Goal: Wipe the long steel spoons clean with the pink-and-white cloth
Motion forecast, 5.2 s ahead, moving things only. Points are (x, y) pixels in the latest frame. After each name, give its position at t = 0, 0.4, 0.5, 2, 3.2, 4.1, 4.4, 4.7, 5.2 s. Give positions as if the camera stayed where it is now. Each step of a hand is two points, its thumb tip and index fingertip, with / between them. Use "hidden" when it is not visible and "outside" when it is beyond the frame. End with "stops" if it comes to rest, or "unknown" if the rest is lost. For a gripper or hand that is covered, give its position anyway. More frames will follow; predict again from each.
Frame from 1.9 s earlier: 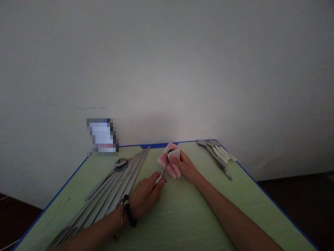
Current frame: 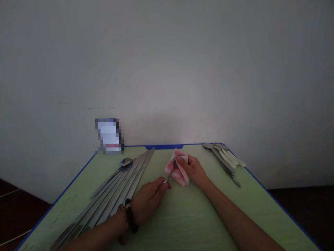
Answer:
pink-and-white cloth: (177, 167) (171, 171) (171, 171) (175, 166) (175, 168) (175, 168) (175, 168) (175, 167) (178, 163)
left hand: (168, 182)/(170, 190) (167, 182)/(167, 190) (167, 182)/(167, 191) (167, 184)/(168, 192) (167, 184)/(168, 191) (167, 184)/(168, 191) (167, 184)/(169, 192) (167, 183)/(169, 190) (168, 179)/(170, 182)
right hand: (177, 158)/(175, 161) (174, 159)/(173, 167) (173, 160)/(172, 167) (177, 158)/(173, 157) (176, 158)/(173, 156) (179, 162)/(173, 161) (177, 162)/(172, 156) (177, 161)/(173, 160) (181, 154)/(177, 150)

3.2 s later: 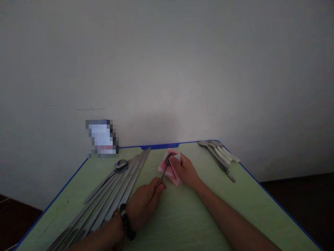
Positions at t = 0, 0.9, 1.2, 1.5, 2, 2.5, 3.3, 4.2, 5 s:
left hand: (162, 183)/(164, 191) (162, 184)/(164, 191) (163, 184)/(164, 191) (162, 183)/(165, 189) (163, 179)/(166, 181) (163, 178)/(165, 179) (163, 179)/(167, 179) (168, 187)/(160, 202) (163, 183)/(153, 206)
right hand: (171, 157)/(168, 155) (174, 161)/(169, 160) (172, 161)/(167, 155) (172, 160)/(168, 159) (176, 153)/(172, 149) (173, 158)/(171, 159) (175, 156)/(170, 158) (171, 156)/(168, 162) (171, 157)/(169, 164)

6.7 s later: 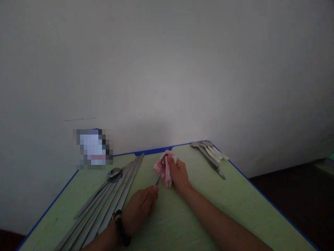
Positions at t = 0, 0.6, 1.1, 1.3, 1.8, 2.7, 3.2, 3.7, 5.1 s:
pink-and-white cloth: (165, 167) (160, 173) (161, 172) (161, 170) (161, 171) (160, 172) (164, 167) (161, 171) (164, 168)
left hand: (157, 185)/(153, 205) (158, 185)/(153, 203) (158, 187)/(154, 205) (158, 188)/(154, 206) (160, 192)/(155, 207) (162, 195)/(154, 208) (159, 192)/(153, 210) (159, 193)/(153, 213) (143, 178)/(136, 165)
right hand: (169, 155)/(165, 163) (163, 162)/(162, 168) (164, 159)/(163, 165) (164, 159)/(163, 165) (164, 159)/(163, 167) (161, 161)/(159, 165) (167, 157)/(164, 163) (161, 161)/(160, 165) (164, 161)/(165, 159)

